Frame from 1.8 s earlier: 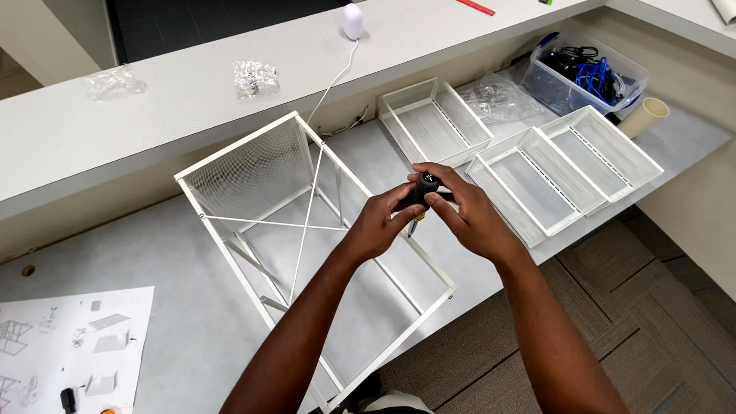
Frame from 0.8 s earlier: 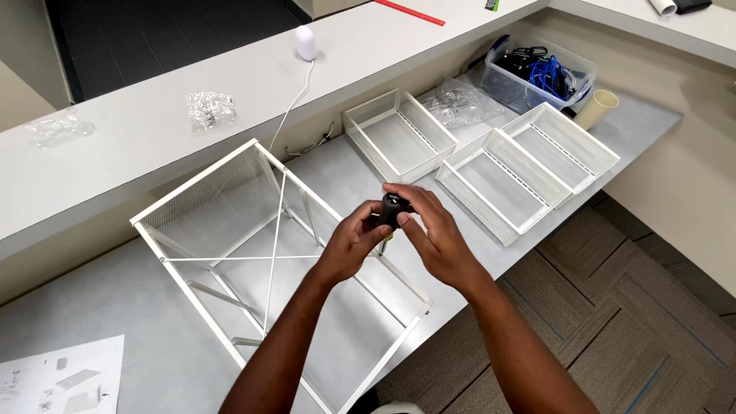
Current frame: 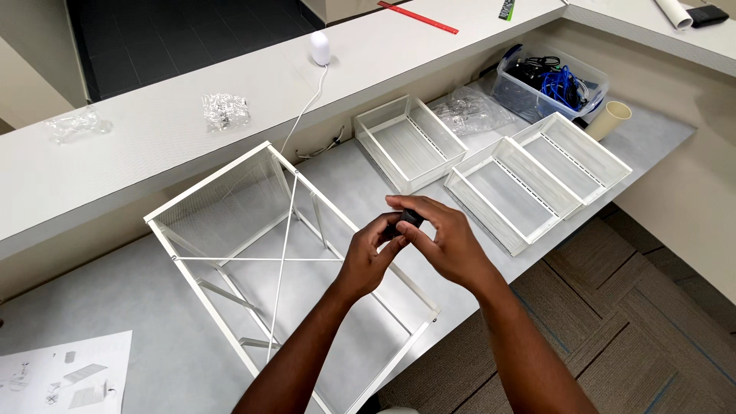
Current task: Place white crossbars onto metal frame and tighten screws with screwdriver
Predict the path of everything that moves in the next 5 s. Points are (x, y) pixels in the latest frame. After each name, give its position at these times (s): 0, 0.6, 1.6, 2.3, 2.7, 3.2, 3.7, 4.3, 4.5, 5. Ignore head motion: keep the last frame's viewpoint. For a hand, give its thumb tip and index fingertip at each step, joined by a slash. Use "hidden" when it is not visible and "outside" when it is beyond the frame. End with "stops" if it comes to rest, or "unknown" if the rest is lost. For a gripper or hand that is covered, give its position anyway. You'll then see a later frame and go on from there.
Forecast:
black and yellow screwdriver: (401, 228) (395, 228) (399, 234) (411, 234) (296, 224) (154, 216) (150, 216) (143, 216) stops
left hand: (406, 235)/(413, 220) (394, 237)/(396, 220) (402, 243)/(402, 224) (402, 248)/(412, 225) (298, 242)/(293, 213) (166, 231)/(157, 208) (167, 231)/(160, 211) (156, 231)/(149, 210) stops
right hand: (396, 223)/(388, 201) (392, 228)/(382, 197) (394, 238)/(395, 204) (399, 235)/(421, 223) (293, 219)/(307, 196) (134, 216)/(137, 191) (125, 222)/(124, 194) (121, 222)/(120, 194) stops

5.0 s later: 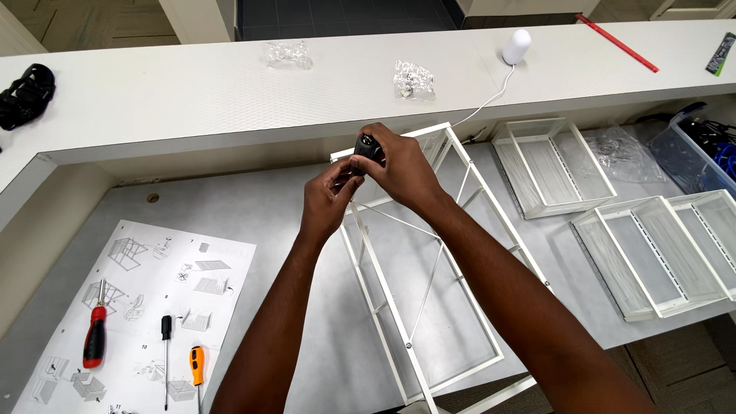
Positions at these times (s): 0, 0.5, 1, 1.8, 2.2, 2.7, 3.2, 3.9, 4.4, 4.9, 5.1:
right hand: (351, 158)/(358, 133) (352, 155)/(359, 129) (354, 154)/(361, 129) (356, 159)/(346, 134) (336, 161)/(368, 162) (338, 156)/(365, 142) (339, 159)/(338, 138) (336, 162)/(339, 139) (334, 156)/(356, 150) (337, 162)/(348, 143) (348, 154)/(372, 147)

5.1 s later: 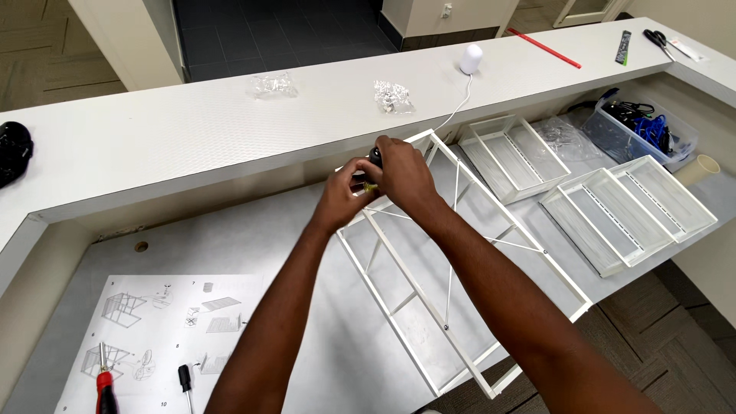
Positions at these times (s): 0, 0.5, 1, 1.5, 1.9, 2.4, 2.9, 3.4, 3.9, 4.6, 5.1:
black and yellow screwdriver: (371, 169) (356, 175) (365, 175) (441, 138) (490, 126) (488, 124) (481, 124) (467, 124) (473, 122) (482, 120) (473, 125)
left hand: (384, 190)/(377, 163) (370, 178)/(360, 172) (374, 187)/(375, 170) (443, 156)/(440, 133) (484, 139)/(484, 120) (476, 134)/(481, 119) (485, 139)/(478, 124) (465, 126)/(457, 129) (474, 129)/(476, 121) (484, 127)/(472, 119) (481, 133)/(472, 115)
right hand: (361, 164)/(380, 155) (355, 168)/(352, 149) (357, 171)/(367, 156) (435, 136)/(444, 117) (484, 120)/(488, 106) (483, 120)/(487, 107) (482, 118)/(479, 103) (471, 123)/(464, 111) (469, 115)/(483, 112) (490, 117)/(481, 101) (472, 124)/(480, 114)

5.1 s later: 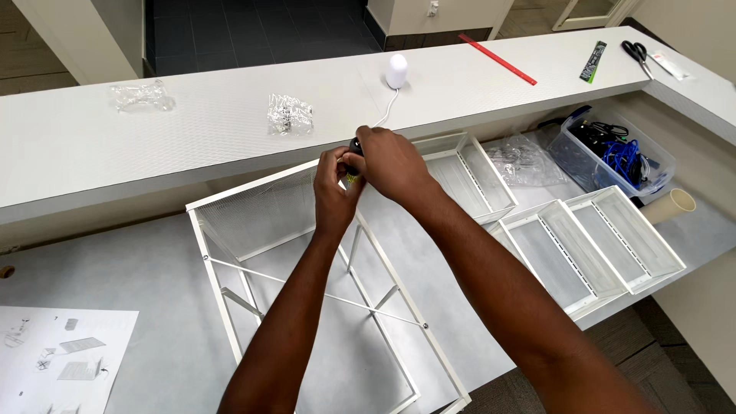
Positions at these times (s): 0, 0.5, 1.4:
left hand: (363, 170)/(352, 148) (354, 157)/(337, 158) (361, 162)/(344, 150)
right hand: (347, 161)/(363, 147) (345, 159)/(333, 135) (351, 159)/(335, 134)

